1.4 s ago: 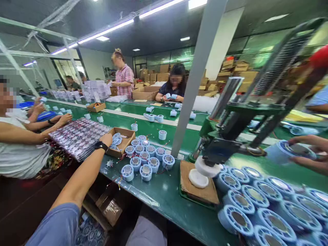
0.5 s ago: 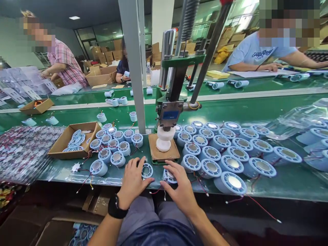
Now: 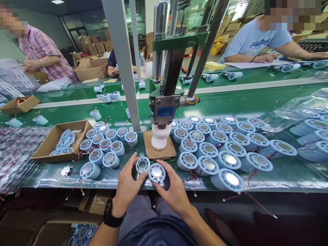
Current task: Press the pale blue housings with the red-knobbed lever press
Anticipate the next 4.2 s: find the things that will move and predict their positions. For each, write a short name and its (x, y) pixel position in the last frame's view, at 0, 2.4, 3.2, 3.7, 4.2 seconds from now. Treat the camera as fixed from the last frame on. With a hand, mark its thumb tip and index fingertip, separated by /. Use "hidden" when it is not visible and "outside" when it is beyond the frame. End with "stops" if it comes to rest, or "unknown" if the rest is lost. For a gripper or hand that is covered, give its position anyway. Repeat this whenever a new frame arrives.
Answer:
red-knobbed press lever: (206, 49) (204, 33) (206, 28) stops
pale blue housing: (157, 174) (147, 151) (128, 152) stops
pale blue housing: hidden hidden hidden (170, 186) (166, 176)
pale blue slotted ring cover: (143, 165) (146, 148) (128, 150) stops
pale blue slotted ring cover: hidden hidden (66, 138) (142, 172) (142, 173)
left hand: (145, 172)/(138, 154) (150, 156)/(146, 138) (73, 134)/(66, 141) (134, 178)/(141, 176) (141, 181)/(145, 161)
right hand: (158, 180)/(159, 163) outside unknown

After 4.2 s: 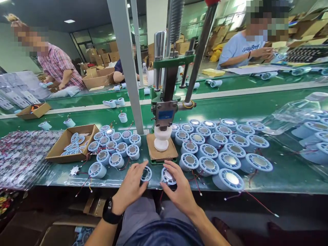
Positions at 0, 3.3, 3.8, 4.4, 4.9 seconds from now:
pale blue housing: (169, 176) (138, 164) (135, 164) stops
pale blue housing: hidden (131, 116) (157, 110) (196, 100) (170, 174)
pale blue slotted ring cover: (146, 174) (137, 162) (135, 162) stops
pale blue slotted ring cover: hidden hidden (73, 138) (154, 180) (150, 177)
left hand: (144, 181)/(148, 161) (141, 168)/(139, 157) (78, 136)/(78, 140) (151, 189)/(157, 177) (151, 182)/(144, 164)

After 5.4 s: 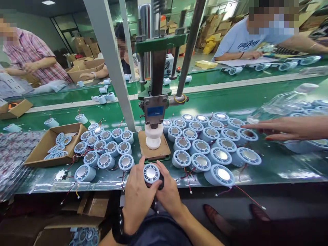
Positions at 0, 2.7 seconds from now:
pale blue housing: (152, 177) (152, 139)
left hand: (152, 178)/(144, 157) (160, 144)/(144, 127)
right hand: (154, 180)/(156, 161) outside

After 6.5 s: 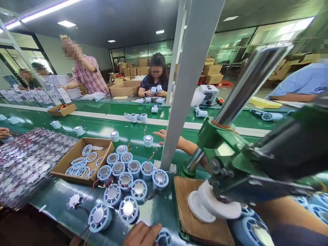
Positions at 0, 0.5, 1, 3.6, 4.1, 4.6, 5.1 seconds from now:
pale blue housing: (148, 141) (174, 152) (255, 188) (199, 193) (200, 208) (154, 225) (164, 218)
pale blue slotted ring cover: hidden (165, 228) (164, 232) hidden (207, 218) (183, 214) (164, 212)

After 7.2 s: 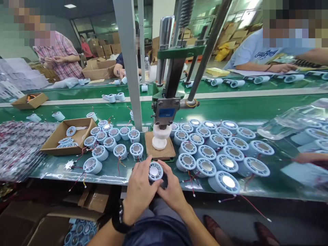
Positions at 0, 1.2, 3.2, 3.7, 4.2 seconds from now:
red-knobbed press lever: (206, 53) (204, 46) (207, 44) stops
pale blue housing: (155, 174) (158, 138) (134, 155) stops
pale blue housing: (120, 152) (120, 152) (116, 152) (118, 174) (156, 174)
pale blue slotted ring cover: (155, 171) (158, 136) (134, 153) stops
pale blue slotted ring cover: hidden hidden hidden (61, 132) (124, 170)
left hand: (156, 178)/(152, 156) (166, 140)/(159, 130) (66, 145)/(73, 143) (61, 129)/(63, 131) (122, 172)/(123, 162)
right hand: (158, 180)/(157, 161) outside (118, 159)/(113, 154) (120, 181)/(117, 180) (154, 178)/(153, 171)

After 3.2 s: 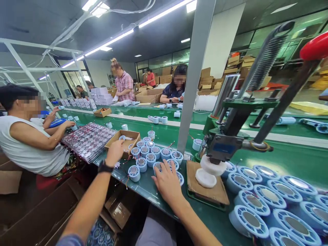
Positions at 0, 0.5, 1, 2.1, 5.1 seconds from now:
pale blue housing: (158, 168) (158, 190) (200, 213) (194, 189) (163, 164)
pale blue slotted ring cover: hidden (123, 137) (162, 188) (198, 186) (163, 162)
left hand: (125, 147)/(129, 148) (123, 135)/(124, 137) (158, 191)/(160, 181) (199, 197)/(195, 179) (129, 139)/(130, 140)
right hand: (157, 176)/(154, 170) (158, 198)/(156, 195) (197, 216)/(196, 207) (262, 164)/(262, 134) (224, 234)/(205, 220)

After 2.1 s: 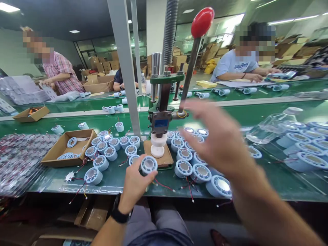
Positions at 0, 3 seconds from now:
pale blue housing: (148, 166) (119, 155)
pale blue slotted ring cover: (149, 163) (119, 153)
left hand: (153, 170)/(149, 156) (74, 142)/(77, 144)
right hand: (179, 130)/(175, 106) (170, 189)/(158, 187)

